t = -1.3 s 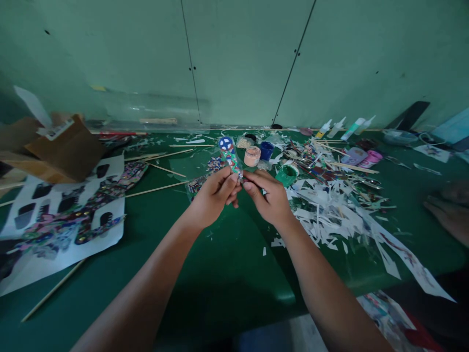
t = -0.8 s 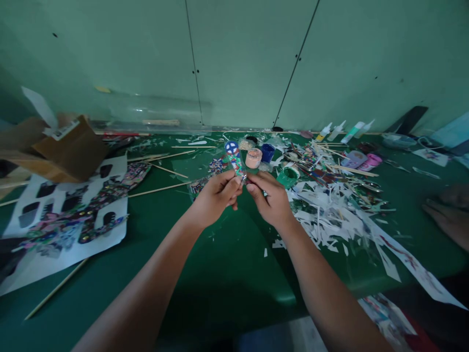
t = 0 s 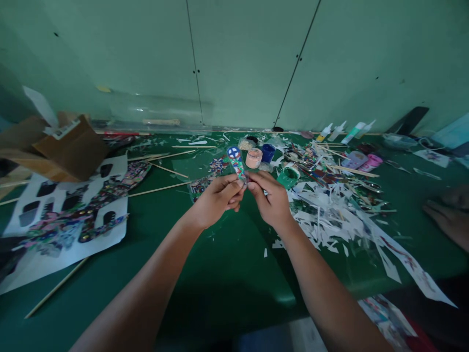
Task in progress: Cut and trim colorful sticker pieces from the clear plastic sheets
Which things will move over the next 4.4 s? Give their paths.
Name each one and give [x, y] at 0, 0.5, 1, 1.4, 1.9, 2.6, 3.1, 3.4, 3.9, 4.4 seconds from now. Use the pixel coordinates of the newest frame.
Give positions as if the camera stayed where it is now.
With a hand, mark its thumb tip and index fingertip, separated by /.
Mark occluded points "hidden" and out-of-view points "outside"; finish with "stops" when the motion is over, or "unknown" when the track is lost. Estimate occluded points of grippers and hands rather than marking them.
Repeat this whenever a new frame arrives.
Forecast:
colorful sticker strip with blue round end: [237, 164] [248, 171] [243, 172] [239, 169] [238, 169] [241, 173] [244, 177] [244, 178] [250, 184] [258, 194]
small thin cutting tool: [264, 191] [268, 189] [267, 191] [266, 193] [265, 192] [265, 191] [268, 191] [268, 191] [271, 189] [281, 180]
left hand: [246, 181]/[238, 196] [244, 180]/[248, 193] [238, 182]/[242, 188] [243, 174]/[239, 188] [242, 176]/[238, 192] [246, 179]/[240, 193] [247, 182]/[240, 196] [247, 183]/[240, 196] [253, 189]/[246, 200] [259, 197]/[248, 211]
right hand: [250, 184]/[240, 174] [254, 182]/[245, 175] [252, 184]/[243, 174] [251, 185]/[239, 177] [250, 185]/[240, 176] [253, 183]/[242, 171] [253, 184]/[243, 175] [253, 183]/[242, 174] [257, 180]/[247, 172] [270, 169]/[256, 167]

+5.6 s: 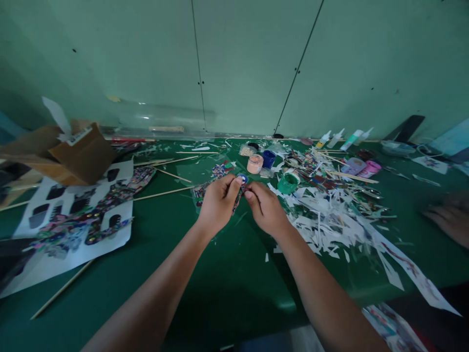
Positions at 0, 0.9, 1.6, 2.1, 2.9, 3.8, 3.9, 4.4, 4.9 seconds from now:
colorful sticker strip with blue round end: [240, 191] [245, 192] [245, 180] [238, 195] [234, 187] [233, 184] [232, 184] [226, 188] [220, 190]
small thin cutting tool: hidden [257, 182] [264, 205] hidden hidden hidden hidden hidden hidden
left hand: [241, 177]/[237, 196] [249, 182]/[246, 197] [241, 180]/[237, 171] [251, 187]/[246, 204] [246, 178]/[240, 192] [245, 182]/[236, 192] [245, 182]/[234, 193] [242, 186]/[232, 199] [236, 190]/[230, 201]
right hand: [246, 192]/[245, 199] [260, 181]/[254, 186] [263, 176]/[264, 191] [253, 185]/[258, 198] [249, 191]/[250, 199] [247, 190]/[249, 199] [247, 191]/[250, 200] [246, 194]/[249, 203] [240, 198]/[244, 206]

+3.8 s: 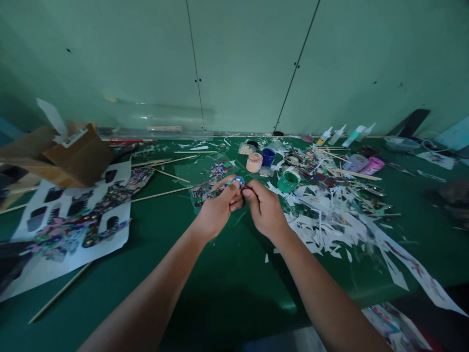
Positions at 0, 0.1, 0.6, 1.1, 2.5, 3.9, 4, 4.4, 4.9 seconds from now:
colorful sticker strip with blue round end: [230, 185] [230, 185] [223, 189] [216, 191] [230, 171] [243, 183] [246, 187] [244, 191] [233, 202]
left hand: [242, 182]/[233, 193] [242, 183]/[232, 194] [239, 186]/[229, 200] [233, 191]/[227, 202] [241, 181]/[239, 197] [252, 197]/[241, 212] [252, 199]/[243, 215] [237, 178]/[238, 189] [239, 182]/[237, 197]
right hand: [245, 190]/[247, 199] [245, 191]/[247, 201] [243, 195]/[247, 204] [237, 199]/[242, 207] [250, 188]/[247, 197] [258, 178]/[257, 190] [253, 181]/[257, 193] [250, 185]/[256, 197] [255, 183]/[250, 196]

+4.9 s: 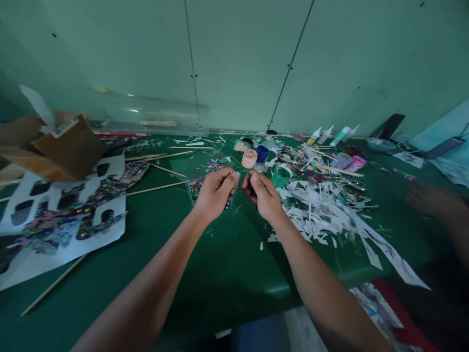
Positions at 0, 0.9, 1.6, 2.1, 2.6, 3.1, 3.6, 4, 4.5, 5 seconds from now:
colorful sticker strip with blue round end: [231, 194] [235, 199] [235, 199] [235, 199] [236, 202] [237, 198] stops
right hand: [252, 175]/[247, 188] [248, 177]/[247, 192] [247, 178]/[248, 194] [246, 179]/[248, 196] [249, 180]/[249, 197] [246, 181]/[247, 196] [245, 181]/[247, 198] [247, 179]/[248, 196] [245, 183]/[246, 200] [244, 184]/[245, 200]

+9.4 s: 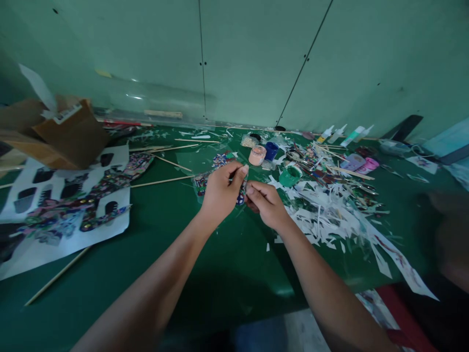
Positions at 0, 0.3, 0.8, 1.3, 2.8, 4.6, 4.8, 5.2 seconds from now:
colorful sticker strip with blue round end: [243, 190] [245, 187] [250, 188] [248, 189] [266, 158] [220, 186] [228, 188] [228, 188]
clear plastic sheet with colorful stickers: [207, 176] [207, 176] [207, 176] [207, 176] [215, 176] [212, 138] [222, 143] [267, 155]
left hand: [245, 169]/[243, 182] [246, 168]/[243, 182] [247, 169]/[245, 182] [245, 170]/[244, 183] [214, 151]/[217, 163] [186, 145]/[175, 142] [197, 148]/[184, 145] [186, 156]/[187, 152]
right hand: [247, 186]/[248, 202] [248, 186]/[248, 202] [248, 188]/[250, 205] [247, 189]/[250, 206] [259, 174]/[269, 186] [229, 178]/[241, 187] unknown

